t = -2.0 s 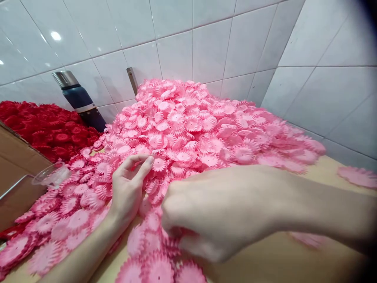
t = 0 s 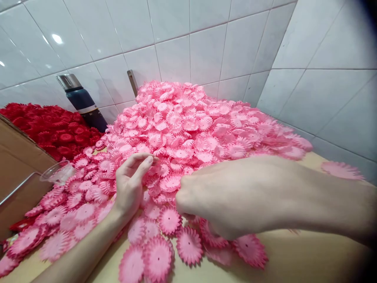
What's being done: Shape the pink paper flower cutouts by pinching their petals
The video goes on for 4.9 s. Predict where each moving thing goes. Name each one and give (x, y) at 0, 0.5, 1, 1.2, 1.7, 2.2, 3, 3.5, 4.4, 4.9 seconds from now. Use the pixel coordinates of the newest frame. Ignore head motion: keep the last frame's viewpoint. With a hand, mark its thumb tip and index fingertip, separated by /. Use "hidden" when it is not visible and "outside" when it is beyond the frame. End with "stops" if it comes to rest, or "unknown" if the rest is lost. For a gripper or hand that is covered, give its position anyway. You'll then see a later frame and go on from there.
pink flower cutout: (170, 220) (170, 220) (170, 220) (170, 220) (170, 226) (173, 222) (157, 229) stops
pink flower cutout: (189, 245) (189, 245) (189, 245) (189, 245) (190, 248) (189, 256) stops
pink flower cutout: (213, 233) (203, 222) (204, 222) (205, 222) (210, 226) (215, 229) (212, 221) stops
pale pink flower cutout: (220, 254) (220, 254) (216, 262) hidden hidden hidden hidden hidden hidden hidden
small pink flower cutout: hidden hidden hidden hidden hidden hidden (169, 186) (161, 157) (161, 161) (163, 160)
left hand: (151, 159)/(153, 157) (151, 159)/(152, 157) (151, 159)/(152, 156) (151, 160)/(151, 157) (151, 159)/(152, 157) (151, 159)/(152, 158) (150, 160)/(152, 158) (166, 167)/(157, 152) (168, 172)/(159, 161) (170, 174)/(161, 159)
right hand: (219, 222)/(222, 230) (209, 205)/(207, 208) (202, 260)/(211, 245) (190, 164)/(197, 168) (186, 231)/(191, 235) (187, 212)/(198, 216) (172, 187)/(177, 191) (160, 162)/(162, 166) (162, 166)/(168, 171) (161, 167)/(165, 170)

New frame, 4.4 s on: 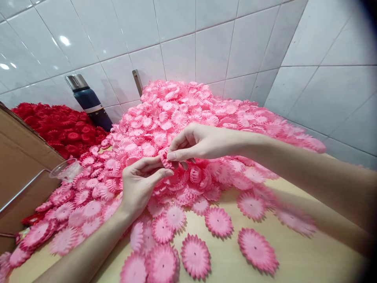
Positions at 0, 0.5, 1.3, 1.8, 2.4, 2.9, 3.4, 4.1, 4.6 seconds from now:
small pink flower cutout: (167, 160) (169, 159) (171, 159) (177, 140) (171, 162) (172, 163) (170, 162) (173, 165) (173, 165)
left hand: (174, 171)/(165, 160) (176, 173)/(167, 158) (175, 170)/(166, 152) (163, 164)/(155, 152) (173, 172)/(165, 152) (175, 176)/(167, 153) (172, 170)/(163, 151) (174, 173)/(169, 152) (175, 174)/(170, 154)
right hand: (169, 164)/(174, 170) (168, 166)/(171, 169) (179, 159)/(181, 165) (190, 141)/(196, 143) (175, 176)/(185, 171) (176, 171)/(179, 170) (180, 181)/(182, 173) (184, 186)/(178, 176) (186, 182)/(180, 175)

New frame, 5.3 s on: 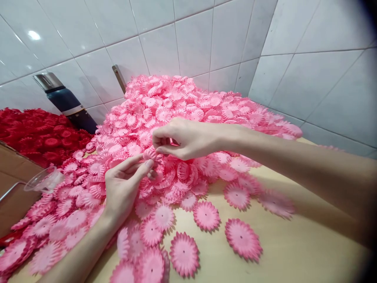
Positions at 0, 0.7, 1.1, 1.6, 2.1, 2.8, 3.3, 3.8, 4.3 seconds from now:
small pink flower cutout: (152, 155) (150, 157) (152, 158) (154, 160) (147, 153) (150, 162) (151, 163) (153, 159) (152, 163)
left hand: (152, 164)/(148, 156) (150, 164)/(152, 166) (153, 167)/(159, 173) (149, 166)/(156, 172) (146, 163)/(152, 166) (150, 170)/(157, 172) (149, 169)/(158, 172) (152, 169)/(160, 170) (151, 171)/(158, 175)
right hand: (165, 150)/(167, 155) (158, 159)/(162, 164) (161, 164)/(166, 169) (161, 153)/(169, 154) (149, 156)/(154, 149) (155, 169)/(166, 171) (152, 170)/(168, 170) (151, 169)/(167, 168) (155, 172)/(166, 164)

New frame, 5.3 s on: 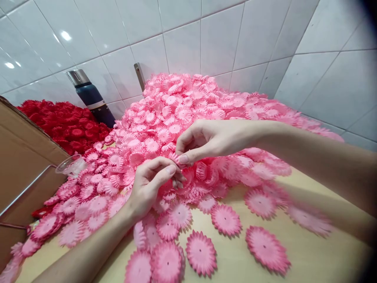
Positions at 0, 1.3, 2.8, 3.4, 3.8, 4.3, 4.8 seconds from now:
right hand: (181, 167)/(187, 169) (181, 169)/(180, 174) (182, 169)/(182, 176) (177, 168)/(182, 176) (177, 167)/(181, 174) (179, 168)/(182, 175) (179, 171)/(179, 176)

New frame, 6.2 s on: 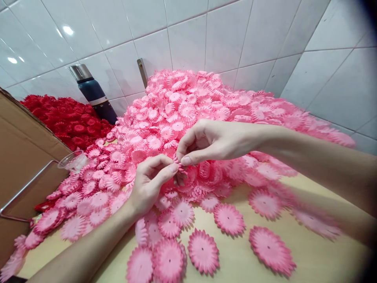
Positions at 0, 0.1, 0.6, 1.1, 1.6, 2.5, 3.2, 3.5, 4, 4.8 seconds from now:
pink flower cutout: (170, 224) (170, 224) (170, 224) (170, 224) (170, 224) (168, 228) (192, 103) (179, 106) (188, 113) (188, 108)
small pink flower cutout: (178, 162) (178, 162) (177, 163) (171, 154) (179, 146) hidden hidden hidden hidden hidden
left hand: (178, 166)/(181, 176) (178, 166)/(181, 175) (175, 165)/(179, 175) (176, 160)/(176, 168) (168, 154)/(170, 158) (156, 145)/(159, 148) (187, 97)/(193, 101) (181, 103)/(180, 106) (188, 108)/(187, 111) (190, 109)/(187, 111)
right hand: (182, 168)/(182, 173) (182, 167)/(182, 174) (185, 164)/(188, 170) (175, 160)/(176, 162) (178, 155)/(176, 147) (181, 241)/(187, 250) (196, 102)/(194, 109) (178, 116)/(182, 110) (188, 113)/(195, 112) (192, 106)/(192, 106)

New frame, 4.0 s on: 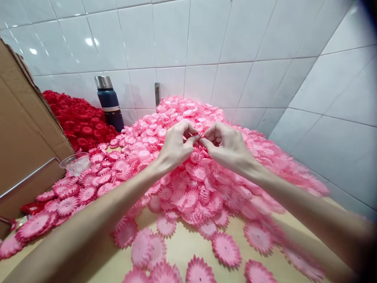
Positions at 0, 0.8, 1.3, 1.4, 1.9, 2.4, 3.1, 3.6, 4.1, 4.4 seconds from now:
pink flower cutout: (199, 139) (201, 136) (200, 139) (200, 140) (204, 139) (211, 141) (210, 143) (206, 138) (195, 173) (203, 245)
left hand: (201, 136)/(200, 138) (203, 137)/(201, 138) (203, 137)/(203, 135) (205, 138)/(203, 135) (209, 138)/(206, 137) (216, 152)/(218, 141) (209, 143)/(204, 140) (201, 136)/(199, 143) (188, 166)/(186, 175) (213, 198)/(197, 206)
right hand: (199, 140)/(205, 140) (205, 135)/(204, 134) (202, 149)/(201, 143) (202, 147)/(201, 143) (204, 145)/(204, 141) (210, 131)/(204, 126) (214, 143)/(206, 125) (216, 143)/(206, 125) (235, 133)/(234, 130) (226, 146)/(221, 143)

